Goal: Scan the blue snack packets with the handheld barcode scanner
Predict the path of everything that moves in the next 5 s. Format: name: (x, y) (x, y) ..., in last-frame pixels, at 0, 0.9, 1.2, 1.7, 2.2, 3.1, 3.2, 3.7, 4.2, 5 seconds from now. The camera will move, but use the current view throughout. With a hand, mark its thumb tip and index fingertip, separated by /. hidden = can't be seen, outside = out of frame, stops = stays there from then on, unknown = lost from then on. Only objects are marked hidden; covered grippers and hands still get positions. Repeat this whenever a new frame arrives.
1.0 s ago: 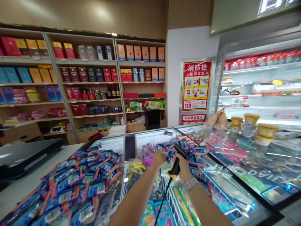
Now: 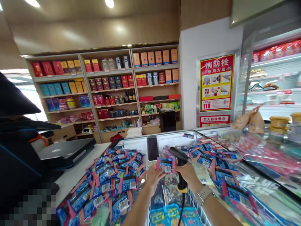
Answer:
black and yellow barcode scanner: (181, 164) (177, 175) (178, 174) (125, 189) (167, 168) (198, 160) (197, 163) (178, 172) (177, 175) (154, 169)
blue snack packet with pink ends: (166, 165) (154, 163) (154, 162) (107, 179) hidden hidden hidden hidden hidden hidden
blue snack packet with pink ends: hidden hidden hidden hidden hidden (182, 152) (175, 158) (156, 162) (156, 164) (136, 167)
left hand: (164, 166)/(164, 165) (154, 161)/(153, 161) (152, 160)/(148, 157) (106, 195)/(106, 182) (139, 178)/(141, 169) (182, 155)/(177, 155) (175, 158)/(170, 158) (155, 162)/(152, 165) (156, 163)/(153, 165) (133, 169)/(136, 160)
right hand: (173, 166)/(176, 166) (172, 178)/(177, 186) (168, 170)/(170, 170) (121, 180)/(120, 181) (163, 164)/(164, 163) (195, 154)/(196, 155) (191, 157)/(192, 158) (173, 176)/(180, 184) (171, 177)/(177, 184) (151, 161)/(150, 163)

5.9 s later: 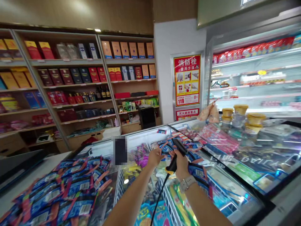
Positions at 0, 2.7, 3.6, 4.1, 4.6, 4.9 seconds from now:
black and yellow barcode scanner: (177, 154) (177, 153) (144, 173) (144, 173) (139, 180) (105, 190)
blue snack packet with pink ends: hidden (167, 148) (143, 157) (126, 163) (105, 175) (89, 184)
right hand: (172, 149)/(174, 151) (174, 146)/(174, 150) (138, 169)/(140, 175) (140, 180)/(144, 189) (130, 176)/(133, 180) (104, 181)/(102, 181)

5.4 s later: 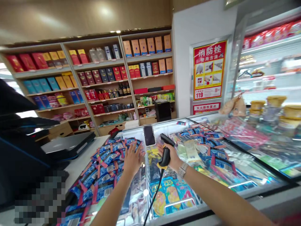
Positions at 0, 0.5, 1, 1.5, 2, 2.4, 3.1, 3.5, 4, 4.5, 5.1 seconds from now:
black and yellow barcode scanner: (166, 149) (235, 155) (191, 141) (174, 148) (169, 152) (167, 149) (156, 143) (199, 141) (191, 141) (180, 146) (181, 148)
blue snack packet with pink ends: hidden (219, 152) (183, 147) (157, 146) (154, 145) (152, 144) (137, 144) hidden hidden hidden hidden
blue snack packet with pink ends: hidden hidden hidden hidden hidden hidden hidden (189, 142) (176, 139) (163, 141) (163, 142)
left hand: (142, 153)/(142, 144) (219, 158)/(214, 147) (184, 147)/(183, 146) (154, 143)/(151, 146) (152, 142)/(150, 142) (149, 142)/(146, 140) (138, 142)/(140, 139) (182, 142)/(182, 140) (174, 138)/(172, 140) (162, 141)/(160, 144) (161, 141)/(160, 145)
right hand: (163, 143)/(163, 144) (229, 148)/(229, 150) (190, 138)/(192, 139) (169, 145)/(171, 148) (166, 156)/(172, 161) (162, 150)/(164, 153) (155, 139)/(154, 139) (195, 136)/(196, 137) (187, 137)/(189, 140) (175, 148)/(180, 153) (176, 148)/(178, 151)

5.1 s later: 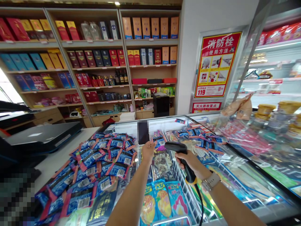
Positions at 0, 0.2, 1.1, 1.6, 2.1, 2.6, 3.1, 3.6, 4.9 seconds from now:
black and yellow barcode scanner: (181, 155) (181, 155) (121, 154) (129, 146) (210, 143) (206, 142) (169, 152) (165, 158) (124, 150)
blue snack packet with pink ends: (159, 143) (159, 143) (101, 154) hidden hidden hidden hidden hidden hidden
blue snack packet with pink ends: hidden hidden hidden hidden hidden (192, 140) (147, 151) (143, 148) (107, 150)
left hand: (157, 142)/(155, 147) (157, 141)/(155, 146) (106, 161)/(106, 151) (111, 155)/(108, 145) (189, 149)/(187, 144) (196, 145)/(194, 140) (147, 149)/(142, 153) (142, 147)/(138, 153) (103, 154)/(106, 145)
right hand: (175, 154)/(177, 157) (175, 153)/(176, 156) (117, 150)/(116, 152) (126, 141)/(126, 143) (206, 138)/(207, 139) (203, 137)/(199, 138) (165, 148)/(167, 150) (161, 164)/(166, 171) (122, 145)/(121, 146)

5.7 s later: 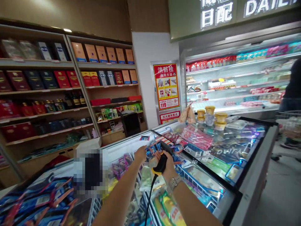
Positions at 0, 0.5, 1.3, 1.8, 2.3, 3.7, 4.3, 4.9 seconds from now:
black and yellow barcode scanner: (164, 156) (148, 173) (120, 203) (115, 204) (83, 220) (173, 156) (158, 165) (121, 197)
blue snack packet with pink ends: (151, 151) (134, 174) (96, 194) (93, 197) outside hidden hidden hidden
blue snack packet with pink ends: hidden hidden hidden hidden hidden (164, 153) (142, 165) (100, 196)
left hand: (146, 151)/(148, 146) (135, 171)/(128, 172) (94, 195)/(97, 199) (91, 197)/(88, 213) outside (163, 154)/(166, 149) (144, 163)/(140, 165) (99, 196)/(100, 196)
right hand: (163, 151)/(162, 151) (142, 168)/(145, 169) (110, 205)/(116, 211) (110, 214)/outside (74, 216)/(75, 221) (170, 150)/(171, 151) (149, 164)/(154, 163) (111, 198)/(116, 203)

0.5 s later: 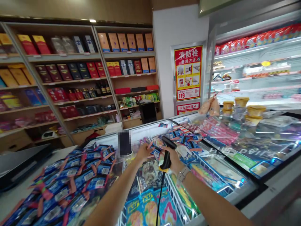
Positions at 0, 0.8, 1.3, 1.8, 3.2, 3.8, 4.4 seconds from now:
black and yellow barcode scanner: (167, 151) (147, 166) (143, 166) (124, 170) (190, 142) (176, 147) (147, 163)
blue snack packet with pink ends: (155, 151) (128, 158) (126, 160) (102, 170) hidden hidden hidden
blue snack packet with pink ends: hidden hidden hidden hidden (182, 139) (162, 145) (131, 159)
left hand: (156, 148)/(150, 148) (127, 158)/(128, 162) (125, 159)/(123, 169) (101, 168)/(102, 171) (180, 139)/(184, 136) (164, 143)/(160, 144) (131, 159)/(131, 160)
right hand: (162, 147)/(164, 148) (140, 166)/(144, 171) (140, 172)/(145, 181) (118, 166)/(119, 169) (188, 137)/(188, 138) (168, 145)/(172, 144) (140, 162)/(144, 166)

